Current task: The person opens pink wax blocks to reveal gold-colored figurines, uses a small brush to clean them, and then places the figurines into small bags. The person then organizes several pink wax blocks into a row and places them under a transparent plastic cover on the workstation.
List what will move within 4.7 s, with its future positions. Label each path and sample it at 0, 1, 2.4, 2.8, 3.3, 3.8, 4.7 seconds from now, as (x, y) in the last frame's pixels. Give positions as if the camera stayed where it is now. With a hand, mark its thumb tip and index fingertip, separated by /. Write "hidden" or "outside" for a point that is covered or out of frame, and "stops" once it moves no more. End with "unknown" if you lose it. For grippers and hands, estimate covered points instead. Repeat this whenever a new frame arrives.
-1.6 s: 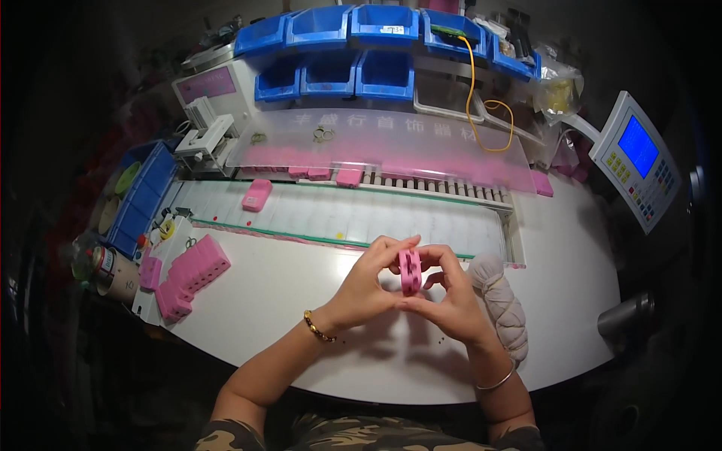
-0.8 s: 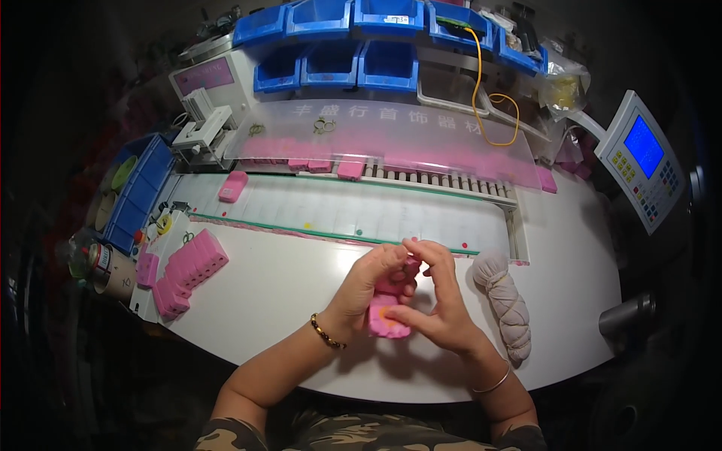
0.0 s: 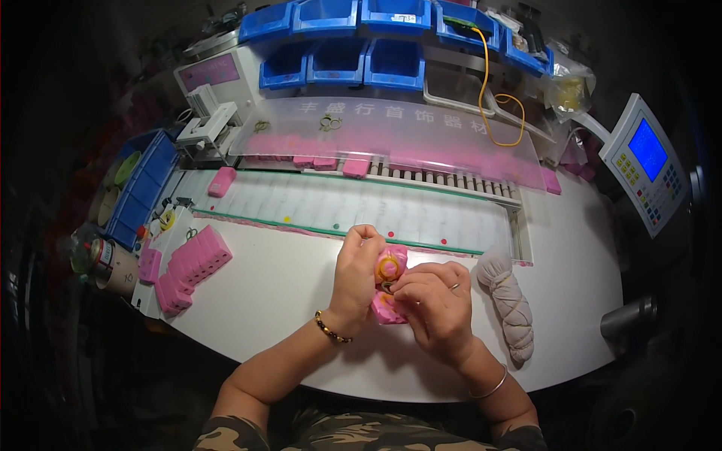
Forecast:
pink two-part mold block: (390, 284) (408, 301) (408, 321) (402, 316) (153, 213) (147, 193) (402, 302)
small green-gold wax ring: (388, 288) (427, 270) (438, 265) (435, 273) hidden hidden hidden
tied cloth powder duster: (508, 306) (508, 306) (508, 306) (508, 306) (508, 306) (507, 302) (474, 305)
left hand: (382, 235)/(378, 239) (414, 277)/(421, 271) (423, 282)/(428, 284) (420, 274)/(426, 277) (136, 183)/(144, 184) (134, 156)/(144, 166) (400, 266)/(405, 256)
right hand: (400, 303)/(402, 294) (427, 279)/(431, 268) (435, 272)/(428, 270) (430, 281)/(433, 270) (481, 289)/(483, 266) (506, 310)/(516, 265) (477, 320)/(456, 297)

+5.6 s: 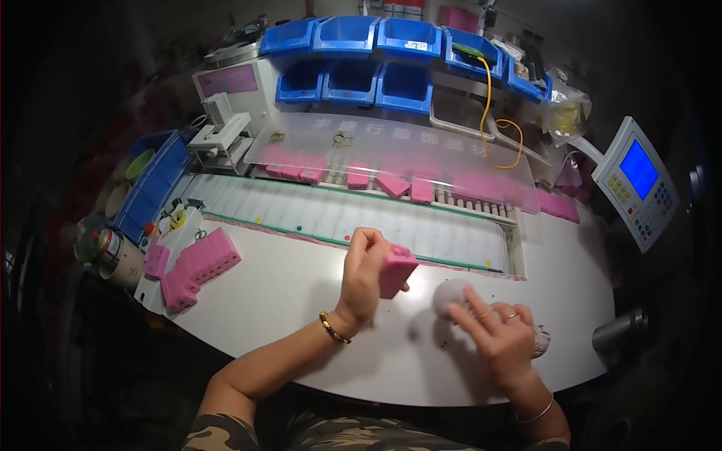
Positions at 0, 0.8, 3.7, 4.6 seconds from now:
pink two-part mold block: (395, 272) (420, 273) (211, 184) (211, 184)
tied cloth powder duster: (474, 311) (519, 313) stops
left hand: (385, 240)/(385, 242) (414, 282)/(410, 263) (393, 201)/(381, 171) (375, 187)/(382, 181)
right hand: (473, 327)/(460, 308) (411, 314)/(430, 269) (622, 412)/(602, 425) (445, 207)/(449, 185)

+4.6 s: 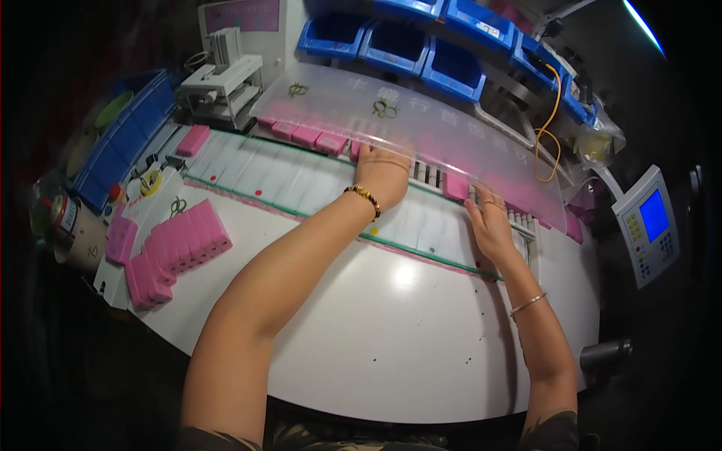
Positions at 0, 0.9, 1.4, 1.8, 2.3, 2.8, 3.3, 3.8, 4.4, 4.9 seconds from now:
pink mold block: (456, 186) (437, 180) (430, 181) (434, 180) hidden hidden hidden hidden hidden hidden
left hand: (394, 169)/(402, 164) (437, 189)/(432, 174) (429, 188)/(425, 171) (430, 187)/(426, 175) (438, 175)/(437, 176) (448, 195)/(445, 175) (414, 295)/(413, 254) (404, 279)/(397, 258) (411, 286)/(397, 269) (414, 293)/(395, 279)
right hand: (468, 206)/(475, 182) (453, 178)/(464, 167) (460, 186)/(471, 162) (468, 179)/(467, 163) (483, 187)/(482, 170) (476, 190)/(484, 171) (456, 180)/(473, 163) (454, 158)/(462, 153) (433, 135)/(449, 120) (448, 135)/(460, 120)

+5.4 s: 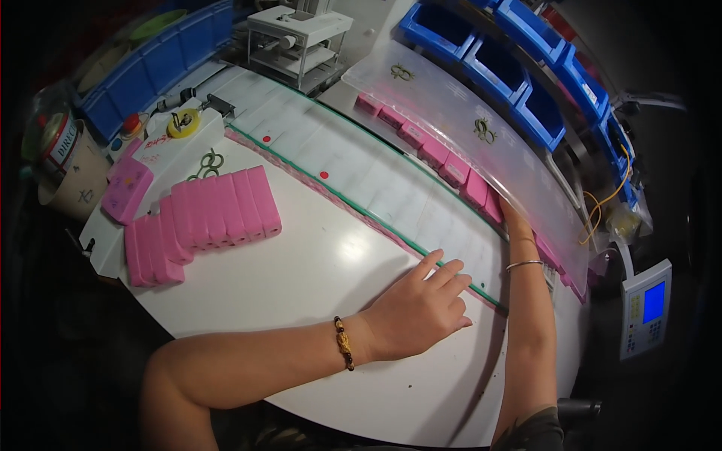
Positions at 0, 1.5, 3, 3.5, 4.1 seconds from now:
right hand: (503, 179)/(514, 169) (497, 177)/(513, 177) (453, 168)/(464, 160) (445, 161)/(454, 144) (392, 128)/(415, 111)

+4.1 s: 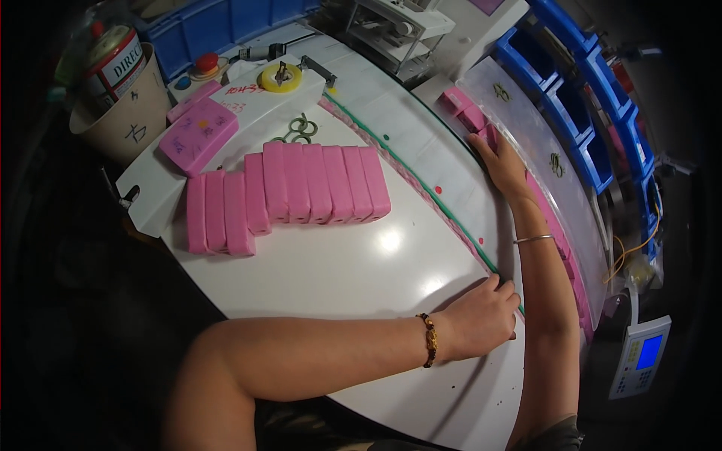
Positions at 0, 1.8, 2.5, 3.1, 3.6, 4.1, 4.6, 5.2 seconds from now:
left hand: (506, 335)/(491, 322) (505, 331)/(491, 319) (506, 333)/(488, 319) (501, 331)/(482, 323) (502, 333)/(487, 320) (495, 331)/(484, 317) (492, 331)/(482, 316) (488, 325)/(487, 312)
right hand: (470, 137)/(490, 126) (473, 125)/(487, 121) (480, 121)/(504, 110) (464, 88)/(468, 89) (468, 121)/(496, 106) (460, 113)/(482, 103) (453, 111)/(473, 97) (440, 106)/(452, 89)

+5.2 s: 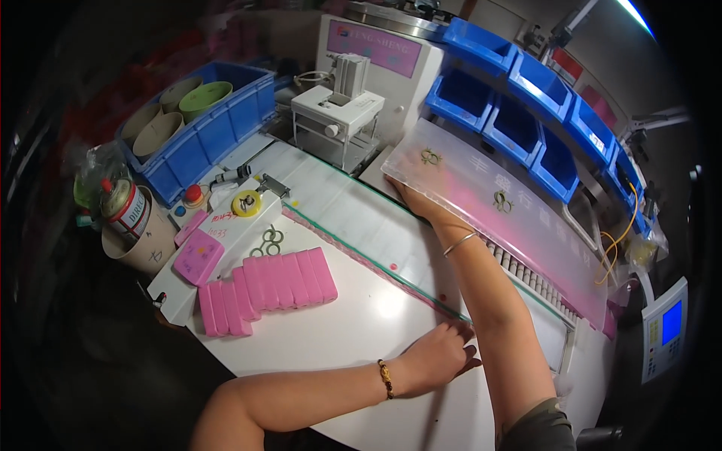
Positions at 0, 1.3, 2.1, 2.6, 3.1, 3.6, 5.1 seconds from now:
row of pink mold blocks: hidden (585, 309) (573, 305) (568, 337) (543, 379) (491, 375) (476, 350)
left hand: (469, 362)/(467, 351) (537, 351)/(552, 334) (570, 310)/(577, 286) (570, 349)/(573, 330) (531, 394)/(552, 366) (452, 381)/(476, 345) (403, 360)/(426, 300)
right hand: (392, 180)/(401, 158) (574, 354)/(582, 349) (603, 320)/(611, 322) (599, 344)/(602, 343) (577, 388)/(583, 386) (556, 381)/(570, 363) (529, 399)/(544, 369)

